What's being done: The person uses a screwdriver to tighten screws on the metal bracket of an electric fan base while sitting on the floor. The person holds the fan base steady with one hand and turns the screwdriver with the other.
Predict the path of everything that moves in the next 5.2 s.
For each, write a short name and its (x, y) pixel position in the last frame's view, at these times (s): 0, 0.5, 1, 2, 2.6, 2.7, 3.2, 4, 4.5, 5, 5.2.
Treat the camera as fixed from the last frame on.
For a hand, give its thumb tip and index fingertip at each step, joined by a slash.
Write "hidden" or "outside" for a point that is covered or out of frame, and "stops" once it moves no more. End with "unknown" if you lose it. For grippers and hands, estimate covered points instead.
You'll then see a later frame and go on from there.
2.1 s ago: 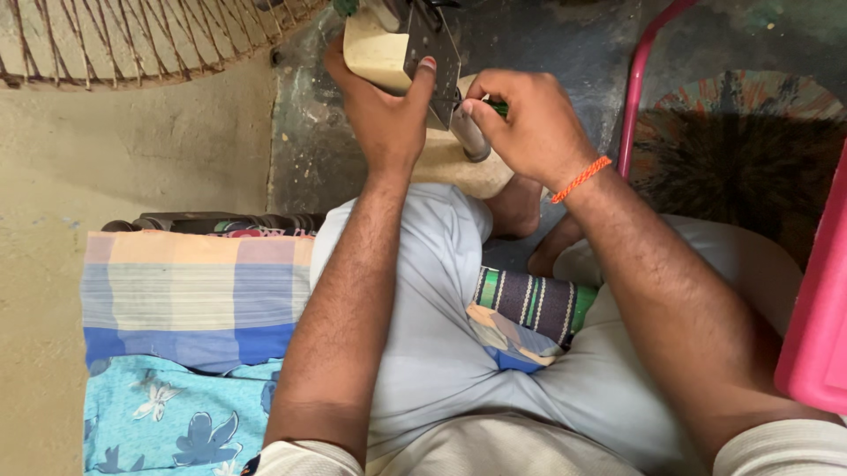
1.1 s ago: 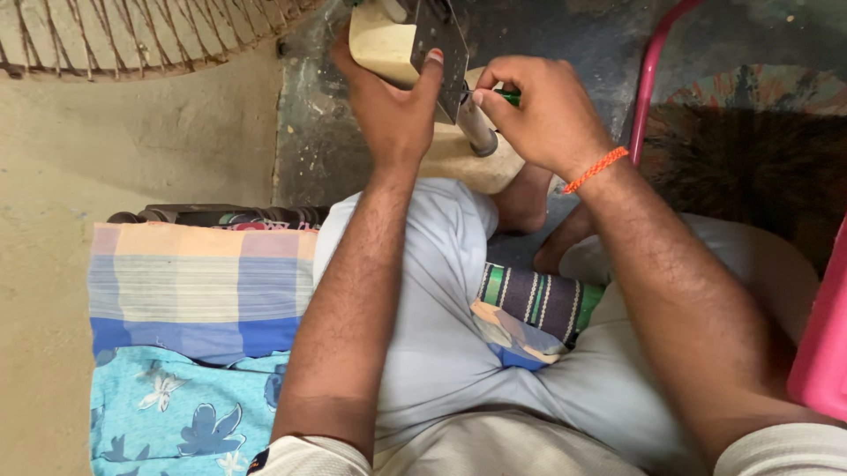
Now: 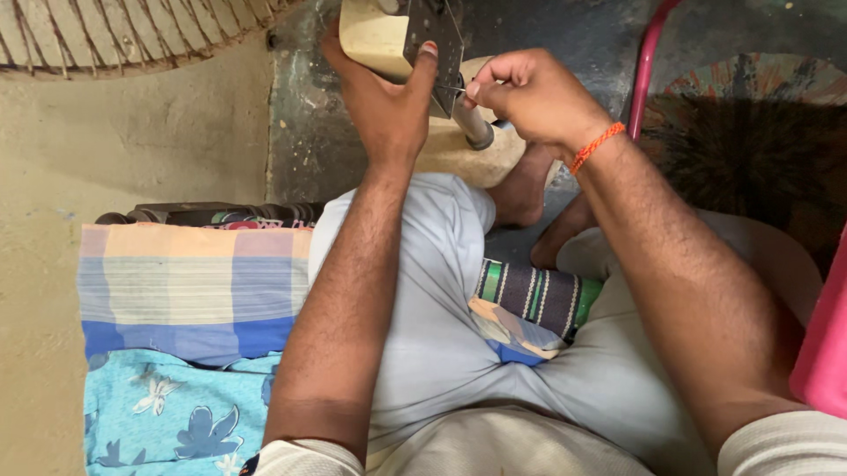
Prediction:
right hand: (472, 91)/(469, 101) (468, 88)/(471, 92) (472, 101)/(482, 96) (462, 92)/(458, 78) (467, 95)/(461, 81) (466, 96)/(463, 83) (470, 96)/(462, 86) (462, 87)/(463, 90) (469, 100)/(467, 86) (461, 92)/(469, 99) (472, 91)/(473, 84)

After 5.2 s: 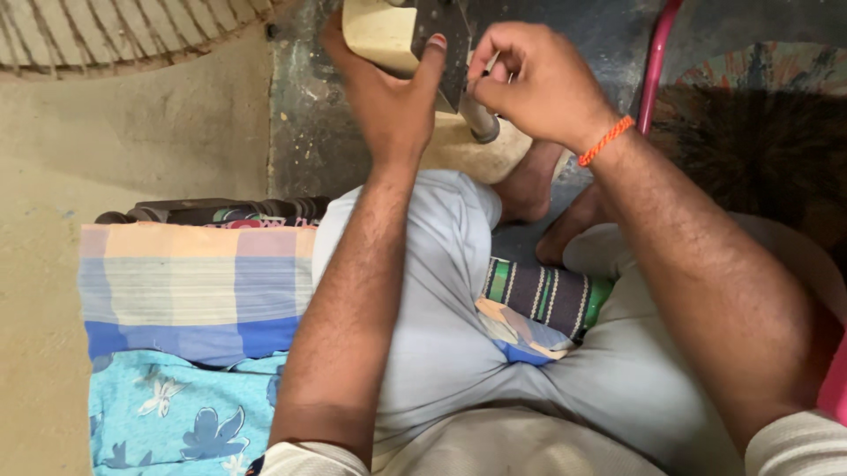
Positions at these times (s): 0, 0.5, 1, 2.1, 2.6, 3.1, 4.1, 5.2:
small green-handled screwdriver: (490, 74) (469, 81) hidden hidden hidden (487, 80) (521, 101) outside
pedestal fan with cream switch box: (409, 37) (407, 38) (407, 40) (408, 35) (407, 35) (405, 37) (394, 32) outside
left hand: (436, 40)/(347, 2) (433, 42)/(345, 8) (435, 42)/(348, 4) (435, 37)/(346, 2) (435, 40)/(346, 1) (432, 38)/(339, 1) (429, 77)/outside (470, 85)/outside
right hand: (477, 85)/(478, 78) (480, 86)/(476, 89) (479, 89)/(472, 87) (481, 87)/(488, 85) (465, 84)/(470, 75) (457, 86)/(469, 91) (536, 111)/(527, 99) outside

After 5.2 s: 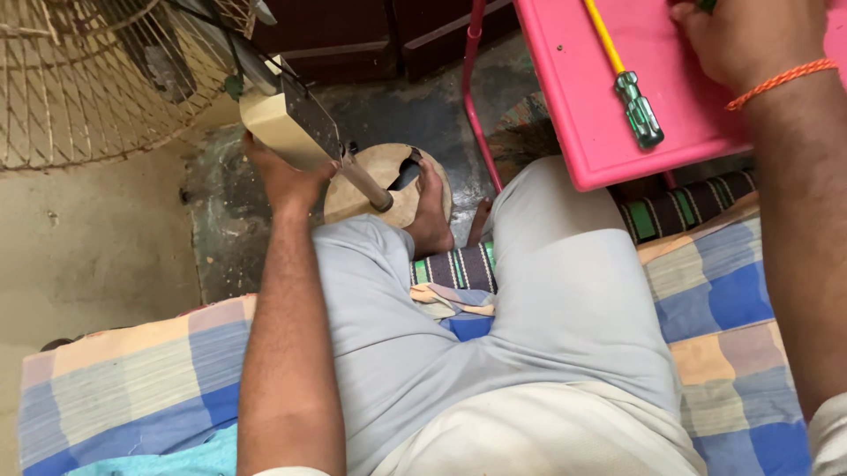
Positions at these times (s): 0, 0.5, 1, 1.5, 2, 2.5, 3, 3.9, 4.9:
small green-handled screwdriver: (705, 5) (575, 58) (466, 102) (374, 139) (360, 172) (347, 174) (348, 176) (347, 179) (357, 183)
pedestal fan with cream switch box: (290, 116) (286, 118) (277, 126) (276, 134) (270, 135) (266, 141) (267, 143) stops
left hand: (334, 163)/(243, 128) (333, 164)/(246, 133) (315, 141)/(233, 142) (307, 150)/(238, 146) (316, 168)/(251, 146) (307, 172)/(236, 155) (308, 175)/(229, 160) (310, 175)/(233, 163) (310, 171)/(229, 155)

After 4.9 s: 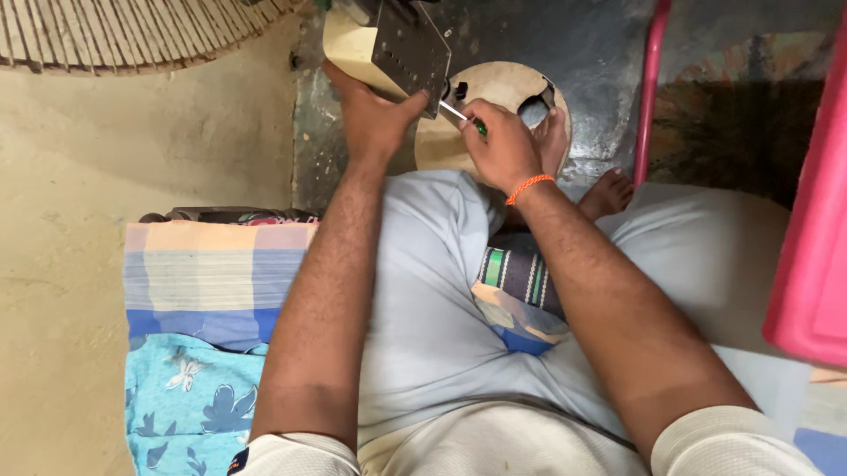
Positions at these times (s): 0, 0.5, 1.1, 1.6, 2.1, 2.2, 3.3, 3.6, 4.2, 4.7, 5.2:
small green-handled screwdriver: (472, 122) (468, 128) (467, 127) (459, 121) (465, 116) (469, 114) (470, 112) (469, 111) (469, 107) (473, 104) (478, 106)
left hand: (423, 91)/(340, 49) (418, 92)/(332, 49) (418, 92)/(334, 48) (418, 91)/(335, 48) (416, 90)/(327, 48) (413, 90)/(324, 51) (431, 110)/(358, 69) stops
right hand: (465, 123)/(468, 117) (462, 131)/(461, 124) (463, 130)/(461, 123) (463, 125)/(459, 125) (452, 119)/(458, 115) (455, 116)/(460, 111) (460, 111)/(463, 107) (461, 111)/(462, 106) (461, 110)/(467, 105) (461, 113)/(466, 103) (465, 107)/(477, 101)

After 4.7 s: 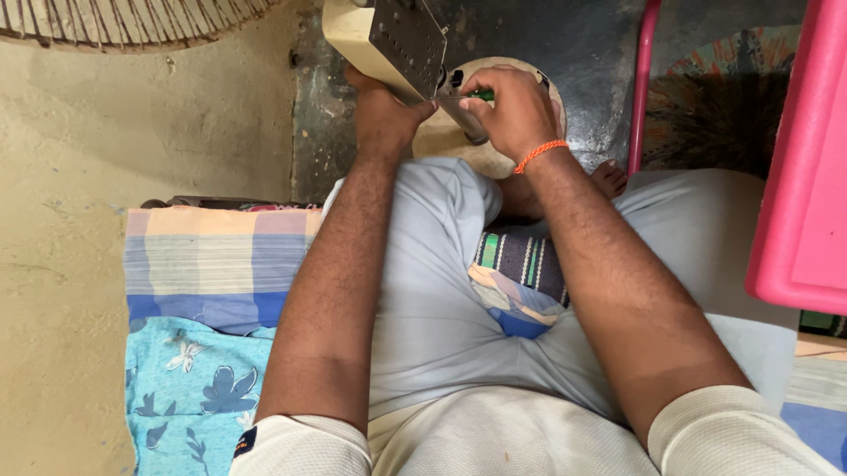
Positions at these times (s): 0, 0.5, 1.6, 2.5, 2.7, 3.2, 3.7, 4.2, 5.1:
right hand: (464, 104)/(468, 94) (467, 98)/(479, 92) (469, 111)/(481, 100) (472, 105)/(482, 107) (468, 111)/(482, 102) stops

